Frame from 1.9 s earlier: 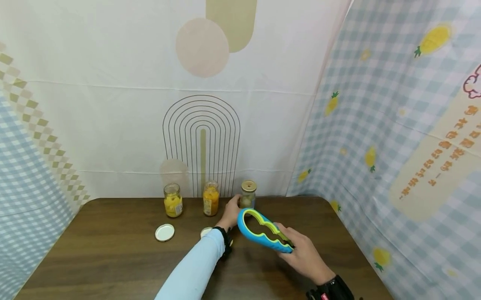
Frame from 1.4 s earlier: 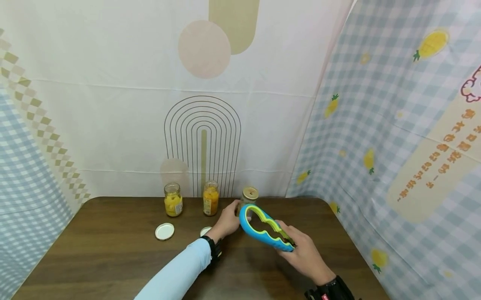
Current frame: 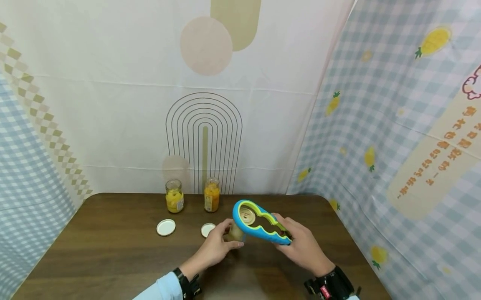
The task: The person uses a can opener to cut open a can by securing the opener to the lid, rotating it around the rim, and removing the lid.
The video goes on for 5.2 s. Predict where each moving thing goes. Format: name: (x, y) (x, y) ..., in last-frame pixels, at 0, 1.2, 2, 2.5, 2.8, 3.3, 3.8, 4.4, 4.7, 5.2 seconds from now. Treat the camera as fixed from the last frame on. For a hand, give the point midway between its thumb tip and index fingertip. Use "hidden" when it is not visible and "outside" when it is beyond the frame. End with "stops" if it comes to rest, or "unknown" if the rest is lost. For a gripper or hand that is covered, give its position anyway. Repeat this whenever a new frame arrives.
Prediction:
blue and green jar opener: (261, 223) (256, 220) (254, 222) (251, 219) (254, 216) (254, 215) (254, 211) (253, 209) stops
right hand: (274, 226) (270, 224) (265, 226) (261, 230) (261, 230) (261, 229) (260, 225) (257, 223) stops

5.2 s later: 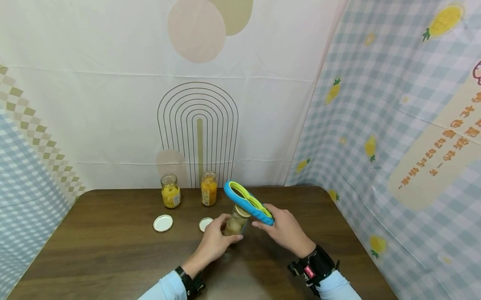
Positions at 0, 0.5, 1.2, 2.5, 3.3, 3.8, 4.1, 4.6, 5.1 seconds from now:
blue and green jar opener: (249, 203) (247, 203) (246, 202) (245, 205) (241, 207) (241, 205) (247, 201) (254, 199) (258, 200)
gold jar lid with white inside: (243, 210) (242, 210) (243, 210) (244, 207) (244, 209) (244, 208) (249, 203) (255, 200) (259, 201)
right hand: (258, 215) (255, 214) (255, 212) (257, 210) (254, 213) (254, 213) (259, 209) (262, 207) (266, 208)

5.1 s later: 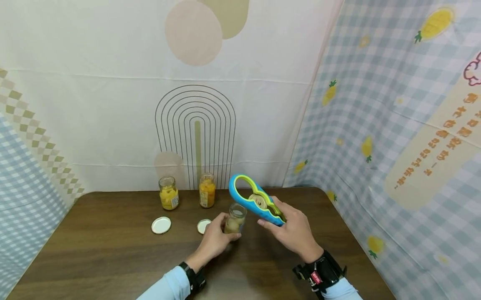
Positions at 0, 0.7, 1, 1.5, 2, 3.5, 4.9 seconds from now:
blue and green jar opener: (256, 201) (260, 201) (259, 203) (257, 205) (259, 207) (260, 208) (262, 213)
glass jar of pale fruit: (235, 220) (239, 216) (241, 207) (245, 195) stops
gold jar lid with white inside: (257, 202) (261, 203) (260, 204) (258, 207) (260, 209) (260, 209) (263, 215)
left hand: (238, 225) (242, 220) (245, 211) (249, 199) (249, 199) (248, 207) (234, 264)
right hand: (264, 209) (267, 210) (267, 211) (266, 214) (268, 215) (268, 215) (272, 220)

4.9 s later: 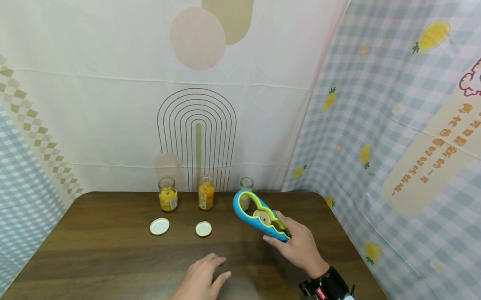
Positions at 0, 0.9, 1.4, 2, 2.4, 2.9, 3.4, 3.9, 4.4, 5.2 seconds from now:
blue and green jar opener: (261, 216) (245, 220) (246, 219) (246, 221) (255, 209) (267, 206) (272, 211) stops
gold jar lid with white inside: (262, 218) (248, 223) (248, 222) (249, 223) (246, 227) (230, 235) (221, 244) (220, 248) (230, 254) (239, 238)
left hand: (232, 267) (247, 218) (250, 222) (248, 220) (248, 220) (237, 234) (228, 243) (227, 248) (235, 254) (244, 240)
right hand: (270, 223) (256, 227) (257, 228) (258, 228) (264, 219) (273, 216) (279, 219) stops

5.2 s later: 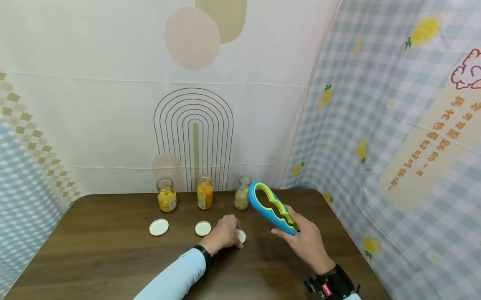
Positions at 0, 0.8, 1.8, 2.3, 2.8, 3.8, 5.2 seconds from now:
blue and green jar opener: (273, 208) (270, 210) (275, 211) (278, 210) (283, 210) (281, 217) hidden
gold jar lid with white inside: (239, 237) (242, 224) stops
left hand: (243, 239) (247, 227) (247, 222) (231, 245) (213, 253) (190, 243) unknown
right hand: (280, 217) (278, 219) (283, 219) (287, 218) (291, 217) (289, 224) unknown

